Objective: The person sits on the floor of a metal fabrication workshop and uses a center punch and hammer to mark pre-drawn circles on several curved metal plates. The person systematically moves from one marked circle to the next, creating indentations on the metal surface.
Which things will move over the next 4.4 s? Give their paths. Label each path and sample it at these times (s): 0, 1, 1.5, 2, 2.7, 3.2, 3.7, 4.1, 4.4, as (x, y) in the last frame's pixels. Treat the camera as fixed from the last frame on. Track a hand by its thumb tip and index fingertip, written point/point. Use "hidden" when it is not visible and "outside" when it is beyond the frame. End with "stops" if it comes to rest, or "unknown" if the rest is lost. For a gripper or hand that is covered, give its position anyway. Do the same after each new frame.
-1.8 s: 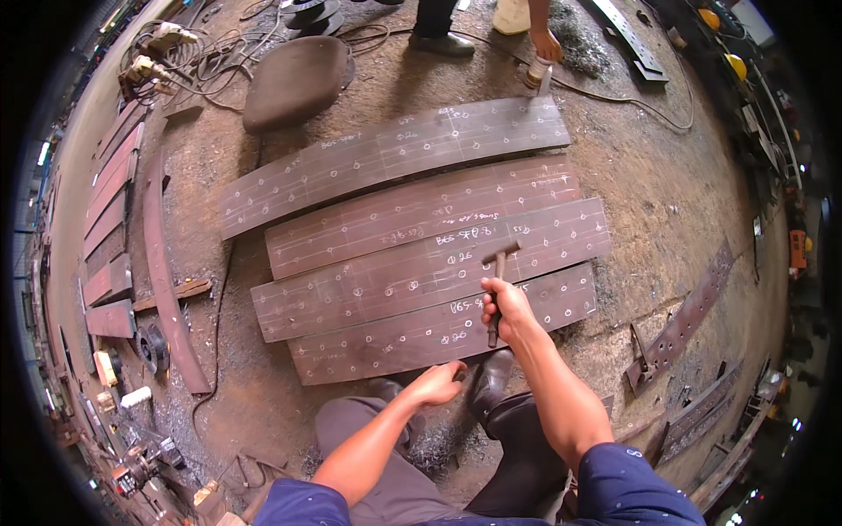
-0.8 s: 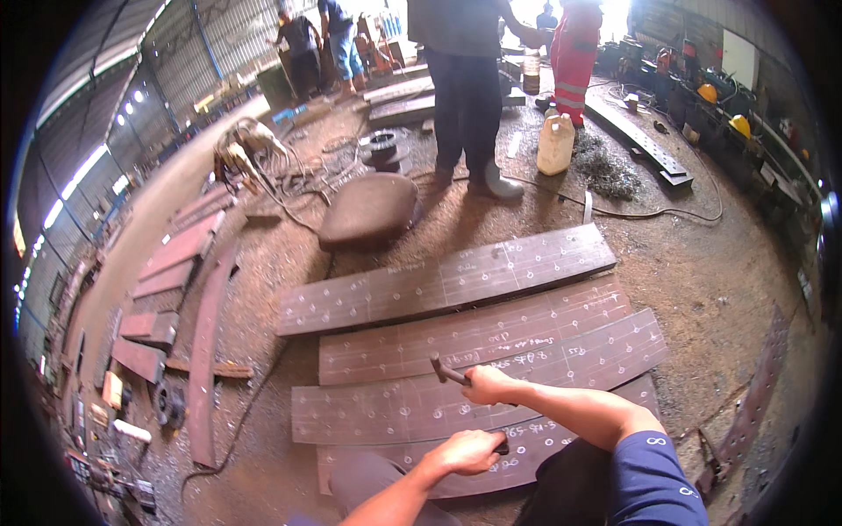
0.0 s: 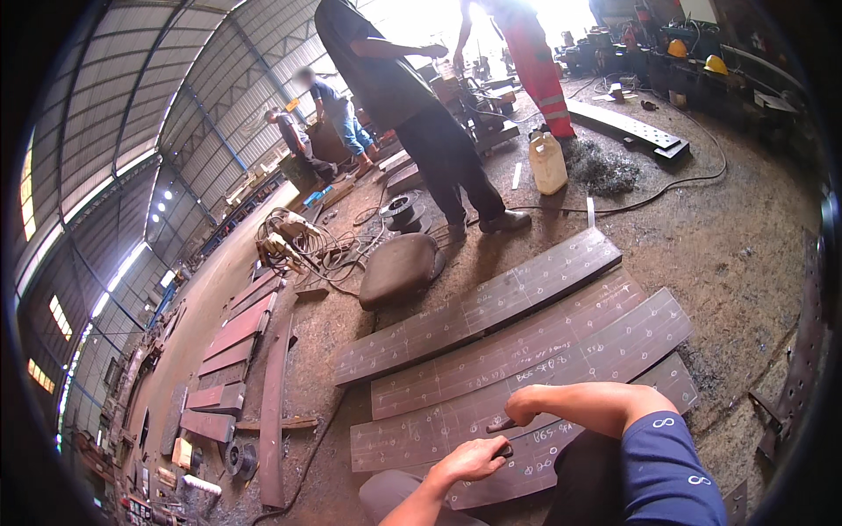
small steel hammer: (508, 423) (508, 426) (507, 427) (516, 421) (512, 425) (508, 426) (542, 428) (557, 427) (568, 435)
short steel center punch: (505, 450) (505, 449) (506, 450) (514, 449) (513, 454) (510, 455) (536, 470) (525, 473) (518, 489)
left hand: (504, 460)/(505, 447) (503, 459)/(503, 447) (503, 459)/(504, 447) (508, 460)/(510, 451) (509, 463)/(510, 452) (506, 464)/(507, 453) (525, 480)/(526, 473) (515, 484)/(517, 473) (507, 500)/(516, 485)
right hand: (524, 421)/(529, 420) (525, 420)/(527, 420) (527, 420)/(529, 421) (536, 415)/(535, 415) (532, 420)/(531, 420) (528, 420)/(526, 420) (562, 421)/(563, 422) (577, 424)/(578, 425) (583, 438)/(584, 431)

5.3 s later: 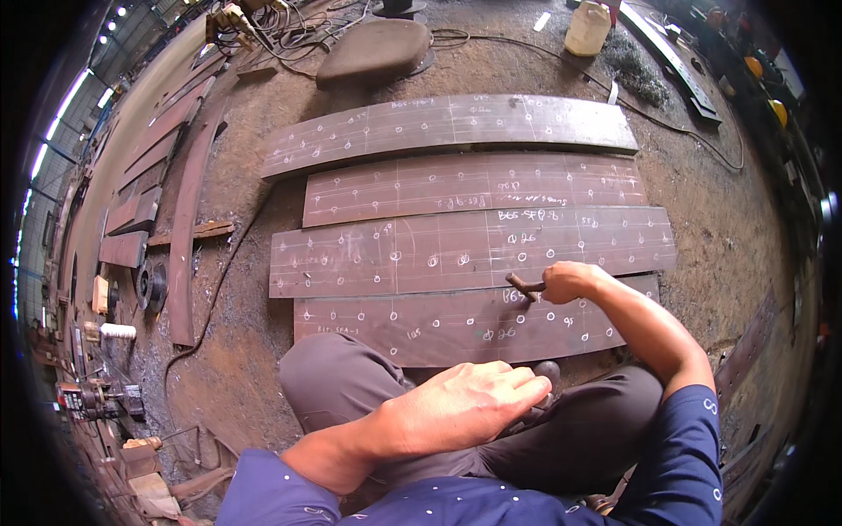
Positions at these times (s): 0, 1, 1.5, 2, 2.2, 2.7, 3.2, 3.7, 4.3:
small steel hammer: (537, 287) (562, 277) (566, 280) (567, 284) (567, 284) (567, 285) (568, 285) (563, 182) (556, 230)
short steel center punch: hidden (484, 217) (489, 176) (501, 160) (501, 160) (501, 161) (502, 161) (512, 169) (508, 167)
left hand: (512, 413)/(539, 386) (487, 222)/(486, 215) (496, 183)/(489, 175) (505, 166)/(499, 158) (505, 167)/(499, 159) (505, 166)/(498, 158) (506, 167)/(498, 159) (512, 176)/(509, 163) (510, 174)/(505, 163)
right hand: (552, 295)/(556, 292) (564, 290)/(569, 293) (568, 294)/(571, 295) (568, 296)/(571, 296) (568, 296)/(572, 297) (568, 296)/(572, 298) (568, 296)/(573, 299) (566, 198)/(566, 192) (556, 243)/(559, 237)

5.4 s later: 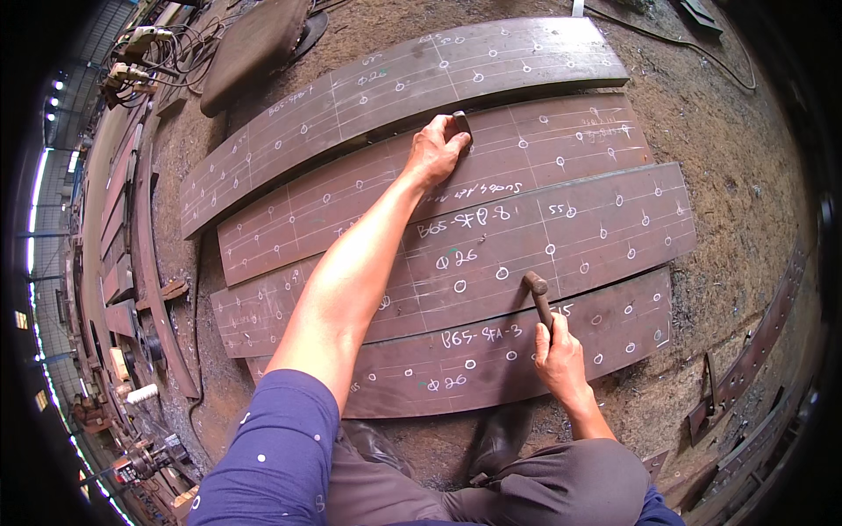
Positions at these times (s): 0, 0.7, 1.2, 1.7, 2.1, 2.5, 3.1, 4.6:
small steel hammer: (543, 309) (545, 274) (546, 113) (561, 295) (564, 305) (573, 301) (573, 299) (575, 261)
short steel center punch: (462, 125) (465, 133) (475, 137) (459, 138) (512, 119) (513, 121) (515, 123) (514, 131)
left hand: (470, 137)/(455, 121) (469, 144)/(461, 126) (474, 148)/(469, 128) (464, 146)/(455, 131) (516, 133)/(508, 118) unknown
right hand: (540, 328)/(547, 318) (544, 295)/(548, 285) (517, 144)/(528, 123) (556, 314)/(560, 307) (562, 324)/(562, 310) (569, 321)/(565, 316) (571, 319)/(568, 314) (573, 284)/(578, 273)

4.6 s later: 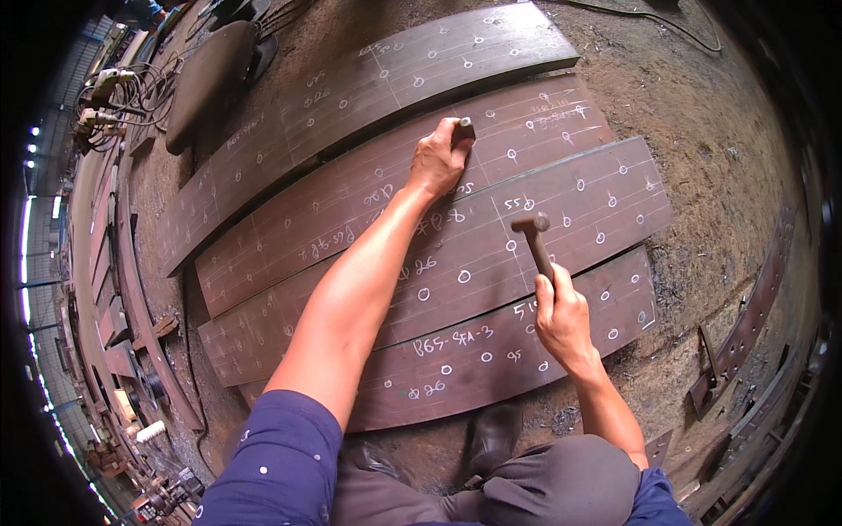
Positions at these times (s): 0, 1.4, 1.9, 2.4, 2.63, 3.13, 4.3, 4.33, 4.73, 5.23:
small steel hammer: (541, 255) (555, 289) (554, 271) (665, 38) (539, 157) (572, 282) (571, 285) (570, 285) (589, 251) (575, 154)
short steel center punch: (466, 130) (484, 91) (485, 95) (493, 98) (494, 100) (471, 110) (508, 135) (507, 135) (514, 140) (522, 145)
left hand: (470, 137)/(461, 122) (496, 101)/(475, 87) (491, 107)/(478, 91) (492, 110)/(486, 94) (495, 108)/(487, 93) (483, 122)/(473, 112) (514, 148)/(503, 133) (514, 148)/(502, 132) (514, 153)/(508, 133) (517, 157)/(513, 136)
right hand: (541, 279)/(546, 267) (552, 310)/(558, 300) (556, 293)/(557, 284) (608, 64)/(611, 56) (540, 175)/(546, 176) (570, 301)/(573, 298) (567, 306)/(571, 301) (567, 306)/(571, 302) (582, 278)/(585, 266) (580, 186)/(573, 181)

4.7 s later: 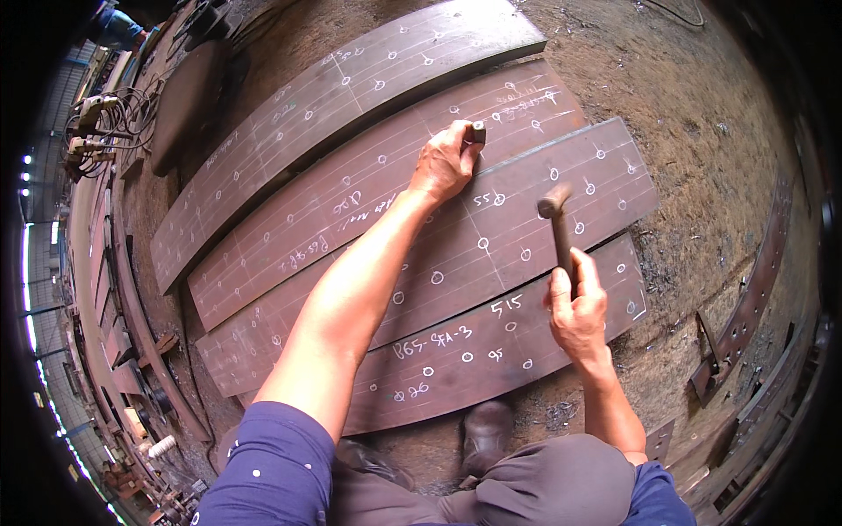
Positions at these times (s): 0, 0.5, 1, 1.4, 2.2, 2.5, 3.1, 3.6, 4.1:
small steel hammer: (562, 242) (530, 141) (519, 185) (559, 261) (556, 265) (555, 265) (567, 171) (529, 153) (522, 288)
short steel center punch: (478, 133) (486, 137) (482, 134) (477, 118) (487, 93) (488, 93) (500, 100) (502, 102) (278, 140)
left hand: (478, 147)/(471, 127) (482, 150)/(476, 129) (481, 150)/(474, 132) (481, 128)/(471, 117) (497, 104)/(478, 89) (495, 104)/(480, 91) (499, 113)/(490, 96) (505, 111)/(498, 95) (294, 136)/(286, 132)
right hand: (555, 271)/(560, 258) (536, 175)/(532, 170) (521, 209)/(524, 211) (561, 278)/(560, 282) (558, 285)/(558, 291) (558, 285)/(558, 291) (575, 198)/(570, 199) (537, 176)/(544, 181) (528, 311)/(541, 316)

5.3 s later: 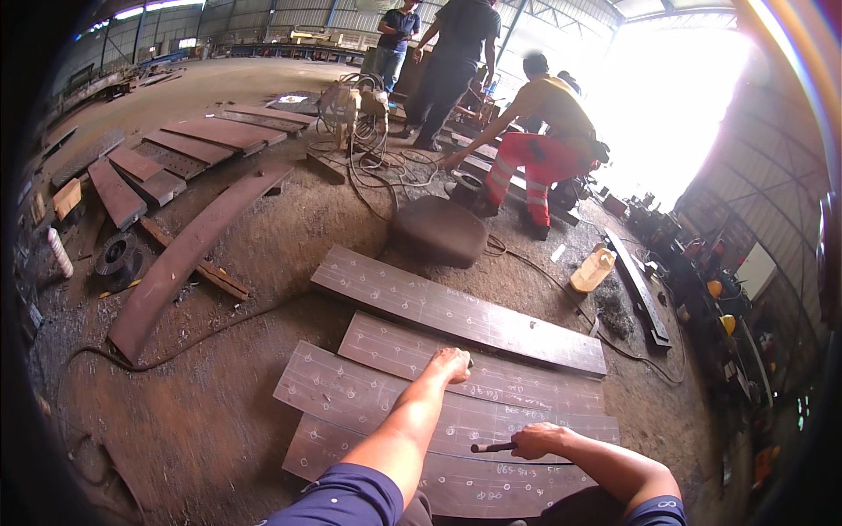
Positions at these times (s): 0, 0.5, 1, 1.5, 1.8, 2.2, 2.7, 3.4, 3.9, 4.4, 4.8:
small steel hammer: (504, 446) (530, 401) (563, 394) (533, 395) (534, 400) (552, 384) (563, 398) (518, 382) (497, 327) (526, 355) (576, 438)
short steel center punch: (470, 363) (447, 360) (429, 342) (490, 423) hidden hidden hidden (477, 402) (469, 405) (460, 408) (494, 415)
left hand: (464, 370)/(466, 362) (441, 367)/(438, 358) (426, 351)/(420, 338) (495, 420)/(493, 418) (498, 444)/(496, 443) (502, 431)/(501, 434) (512, 417)/(516, 424) (473, 387)/(484, 392) (462, 383)/(470, 392) (460, 392)/(468, 400) (492, 408)/(493, 410)
right hand: (517, 453)/(522, 447) (543, 411)/(545, 407) (568, 400)/(570, 397) (539, 401)/(537, 398) (518, 403)/(519, 402) (528, 412)/(529, 412) (542, 407)/(544, 409) (515, 386)/(524, 382) (517, 326)/(523, 324) (526, 364)/(531, 362) (577, 446)/(578, 451)

